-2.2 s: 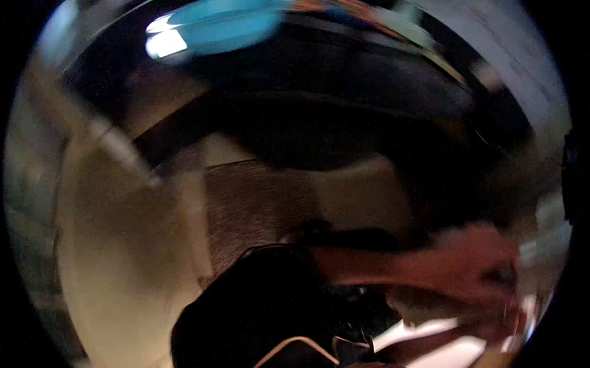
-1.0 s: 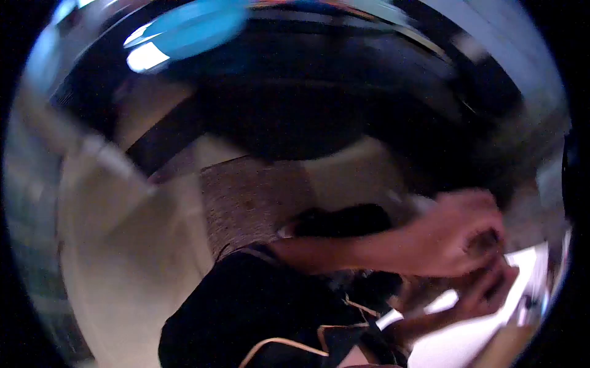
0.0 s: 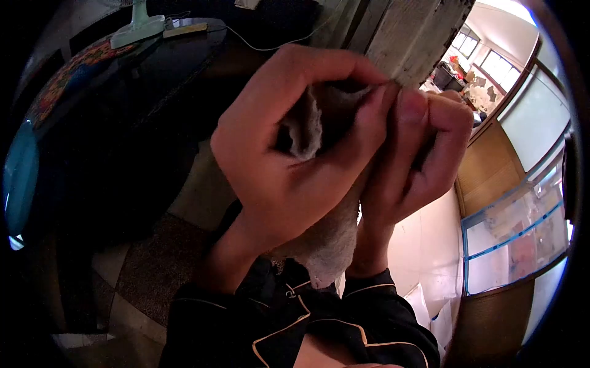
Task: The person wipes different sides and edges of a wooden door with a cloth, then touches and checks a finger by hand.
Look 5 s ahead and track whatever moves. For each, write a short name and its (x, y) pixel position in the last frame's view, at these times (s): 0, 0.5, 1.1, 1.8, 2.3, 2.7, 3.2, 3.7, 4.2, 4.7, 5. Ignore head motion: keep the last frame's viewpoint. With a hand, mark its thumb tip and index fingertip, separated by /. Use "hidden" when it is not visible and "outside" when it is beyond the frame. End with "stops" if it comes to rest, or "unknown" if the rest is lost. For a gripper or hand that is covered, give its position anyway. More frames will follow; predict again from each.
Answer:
gray-beige cleaning cloth: (327, 189) (342, 167) (338, 161) (343, 163) (344, 156) (362, 147) (357, 165) (347, 173) (324, 232) (367, 225) (372, 239)
left hand: (373, 103)/(370, 78) (394, 91)/(397, 62) (380, 93)/(384, 69) (393, 94)/(392, 65) (395, 84)/(392, 48) (400, 85)/(408, 55) (397, 110)/(398, 77) (395, 112)/(392, 79) (409, 112)/(412, 86) (375, 180)/(379, 164) (390, 197)/(393, 181)
right hand: (400, 89)/(407, 115) (427, 82)/(423, 106) (410, 89)/(412, 112) (421, 90)/(418, 115) (417, 77)/(417, 106) (437, 67)/(437, 102) (415, 104)/(413, 125) (415, 113)/(405, 131) (439, 96)/(429, 113) (395, 185)/(407, 191) (395, 214)/(410, 215)

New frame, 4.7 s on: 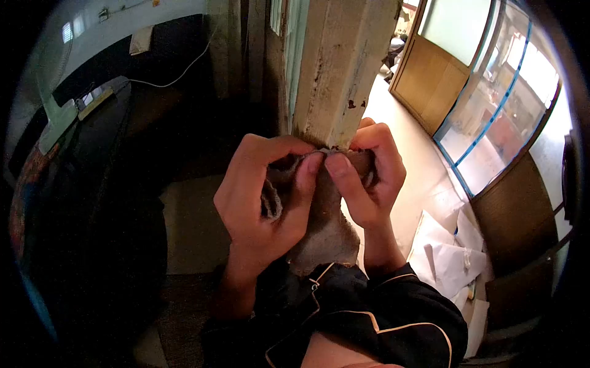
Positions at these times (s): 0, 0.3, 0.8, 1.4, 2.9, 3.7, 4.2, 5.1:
gray-beige cleaning cloth: (324, 207) (339, 215) (349, 205) (356, 223) (367, 203) (381, 213) (383, 214) (374, 205)
left hand: (310, 161)/(303, 145) (335, 167)/(328, 153) (372, 194)/(353, 181) (364, 213)/(356, 198) (372, 203)/(355, 200) (384, 239)/(370, 209) (376, 217)/(384, 207) (367, 208)/(366, 195)
right hand: (332, 155)/(349, 152) (351, 178)/(368, 172) (359, 174)/(379, 178) (360, 200)/(379, 187) (376, 192)/(395, 175) (374, 207)/(390, 191) (371, 200)/(388, 177) (359, 204)/(371, 168)

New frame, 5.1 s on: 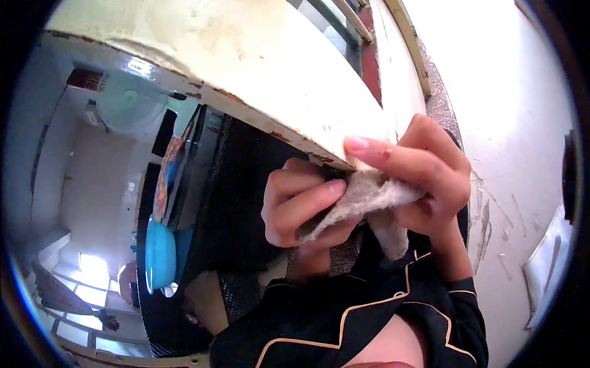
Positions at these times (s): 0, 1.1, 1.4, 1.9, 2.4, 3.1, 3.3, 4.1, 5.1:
gray-beige cleaning cloth: (371, 202) (306, 129) (346, 157) (368, 190) (349, 194) (261, 120) (330, 180) (349, 191) (315, 193)
left hand: (374, 199)/(331, 189) (246, 129)/(216, 143) (327, 155)/(283, 160) (343, 172)/(321, 168) (353, 196)/(324, 192) (292, 151)/(239, 128) (325, 168)/(294, 168) (355, 204)/(308, 196) (317, 191)/(270, 186)
right hand: (359, 191)/(355, 143) (313, 124)/(333, 73) (338, 137)/(369, 115) (373, 186)/(398, 164) (352, 174)/(375, 167) (231, 119)/(270, 73) (319, 149)/(349, 157) (360, 167)/(388, 187) (338, 172)/(378, 145)

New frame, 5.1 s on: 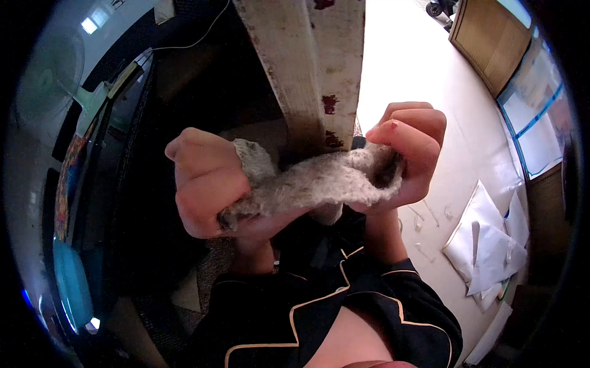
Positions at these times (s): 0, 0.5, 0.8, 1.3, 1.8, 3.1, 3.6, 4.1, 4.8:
gray-beige cleaning cloth: (315, 182) (329, 205) (330, 199) (328, 193) (368, 103) (310, 199) (297, 151) (304, 148) (297, 164)
left hand: (323, 179)/(250, 178) (294, 236)/(271, 215) (293, 232)/(269, 216) (310, 212)/(283, 190) (326, 167)/(297, 136) (313, 198)/(274, 180) (279, 163)/(186, 136) (258, 170)/(235, 169) (245, 174)/(252, 149)
right hand: (337, 159)/(383, 133) (360, 182)/(397, 171) (385, 185)/(400, 168) (351, 169)/(380, 145) (340, 124)/(373, 95) (307, 192)/(322, 167) (272, 108)/(261, 102) (279, 138)/(262, 141) (270, 132)/(259, 131)

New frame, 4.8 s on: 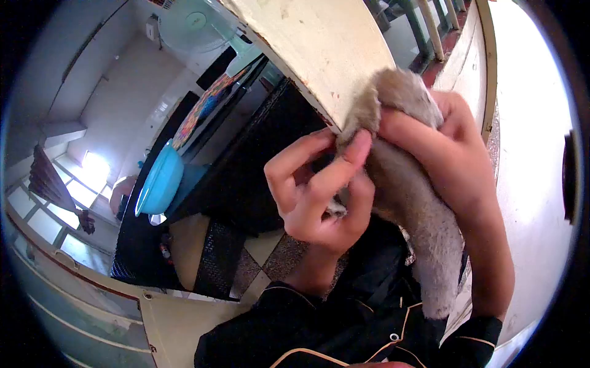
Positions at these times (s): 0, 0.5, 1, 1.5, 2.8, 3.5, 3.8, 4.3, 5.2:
gray-beige cleaning cloth: (401, 175) (386, 177) (380, 166) (331, 109) (237, 55) outside outside outside outside
left hand: (351, 163)/(360, 139) (354, 153)/(285, 118) (361, 161)/(322, 133) (297, 69)/(201, 55) (231, 3)/outside unknown
right hand: (381, 128)/(375, 125) (397, 149)/(398, 143) (402, 162)/(403, 155) (388, 170)/(384, 140) outside outside outside outside outside

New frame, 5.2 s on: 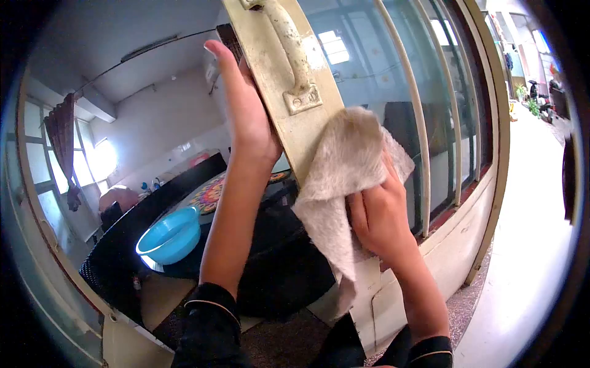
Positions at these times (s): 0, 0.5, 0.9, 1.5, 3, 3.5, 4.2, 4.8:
gray-beige cleaning cloth: (343, 179) (288, 172) (258, 142) (313, 195) (309, 205) (346, 286) (354, 293) (354, 296)
left hand: (211, 47)/(270, 40) (239, 84)/(286, 63) (248, 86)/(284, 64) (222, 99)/(274, 63) (295, 209)/(288, 188) outside outside outside
right hand: (351, 178)/(349, 160) (295, 164)/(299, 139) (256, 92)/(252, 62) (301, 215)/(307, 171) (317, 224)/(309, 192) (348, 290)/(340, 273) (360, 304)/(348, 285) (352, 308)/(347, 286)

